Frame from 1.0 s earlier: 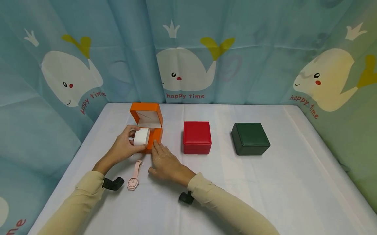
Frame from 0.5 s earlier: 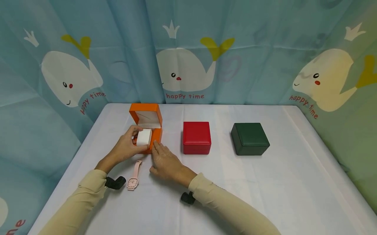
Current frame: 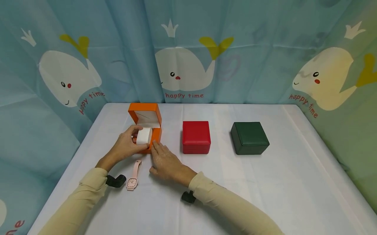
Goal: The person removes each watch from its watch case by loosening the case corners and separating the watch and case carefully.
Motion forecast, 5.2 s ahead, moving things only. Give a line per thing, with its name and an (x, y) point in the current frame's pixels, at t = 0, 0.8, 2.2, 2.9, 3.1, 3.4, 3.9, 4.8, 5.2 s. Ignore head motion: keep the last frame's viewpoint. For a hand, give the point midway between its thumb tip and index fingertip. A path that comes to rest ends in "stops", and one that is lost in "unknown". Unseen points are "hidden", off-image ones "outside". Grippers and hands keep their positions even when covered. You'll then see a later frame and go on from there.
left hand: (144, 137) (146, 138) (145, 139) (146, 139) (146, 139) (146, 138) (141, 117) (149, 99) (150, 107)

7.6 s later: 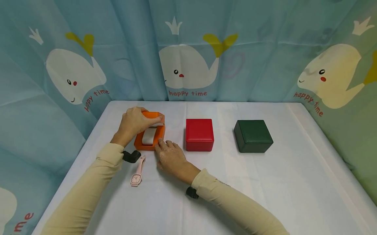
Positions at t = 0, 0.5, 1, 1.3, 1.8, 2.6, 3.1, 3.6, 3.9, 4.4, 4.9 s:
left hand: (153, 116) (152, 117) (153, 119) (153, 120) (153, 122) (153, 129) (153, 131) (153, 133) stops
right hand: (156, 154) (156, 153) (157, 153) (157, 153) (157, 153) (157, 154) (159, 156) (159, 156) (160, 156) (162, 160) (165, 164)

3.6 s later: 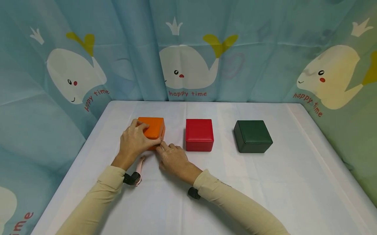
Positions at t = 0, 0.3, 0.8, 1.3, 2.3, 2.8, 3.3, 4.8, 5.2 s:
left hand: (153, 133) (153, 133) (154, 133) (153, 135) (154, 136) (182, 140) (191, 139) (190, 143) (191, 143)
right hand: (159, 156) (159, 156) (162, 160) (165, 164) (176, 169) (192, 142) (198, 132) (198, 129) (197, 127)

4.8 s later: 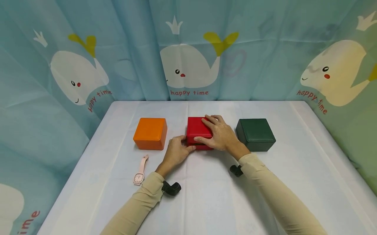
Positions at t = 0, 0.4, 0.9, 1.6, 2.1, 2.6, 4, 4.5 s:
red watch box: (200, 133) (200, 133) (200, 133) (200, 131) (201, 128) stops
right hand: (199, 128) (199, 126) (199, 122) (199, 114) (201, 108) (201, 104) (206, 98) (197, 128)

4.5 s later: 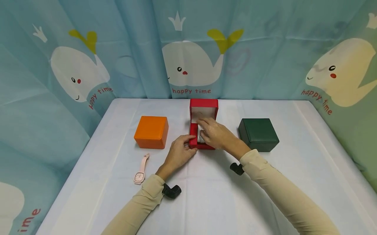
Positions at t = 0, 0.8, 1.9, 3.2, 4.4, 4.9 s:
white watch cushion: (201, 134) (202, 134) (203, 135) (203, 152) (201, 159) (199, 163)
white wristwatch: (201, 136) (203, 137) (201, 139) (200, 156) (199, 160) (195, 162)
left hand: (196, 142) (195, 142) (194, 144) (199, 152) (201, 159) (201, 159)
right hand: (198, 127) (201, 130) (200, 133) (202, 147) (203, 152) (201, 155)

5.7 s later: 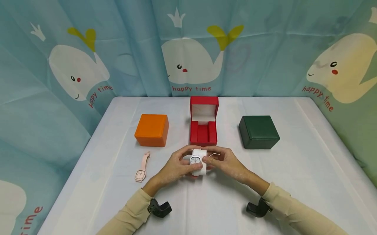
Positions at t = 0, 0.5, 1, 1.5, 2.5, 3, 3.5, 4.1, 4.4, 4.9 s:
white watch cushion: (200, 163) (200, 164) (199, 163) (199, 165) (202, 159) (203, 160) (204, 158) (212, 158) stops
white wristwatch: (195, 162) (194, 165) (194, 163) (193, 164) (188, 159) (190, 169) (190, 169) (198, 172) (202, 173) (203, 169)
left hand: (202, 158) (201, 161) (199, 159) (199, 160) (192, 154) (190, 153) (190, 154) (199, 157) (203, 158) (204, 156)
right hand: (203, 156) (202, 159) (202, 158) (202, 159) (207, 154) (208, 156) (209, 153) (215, 151) stops

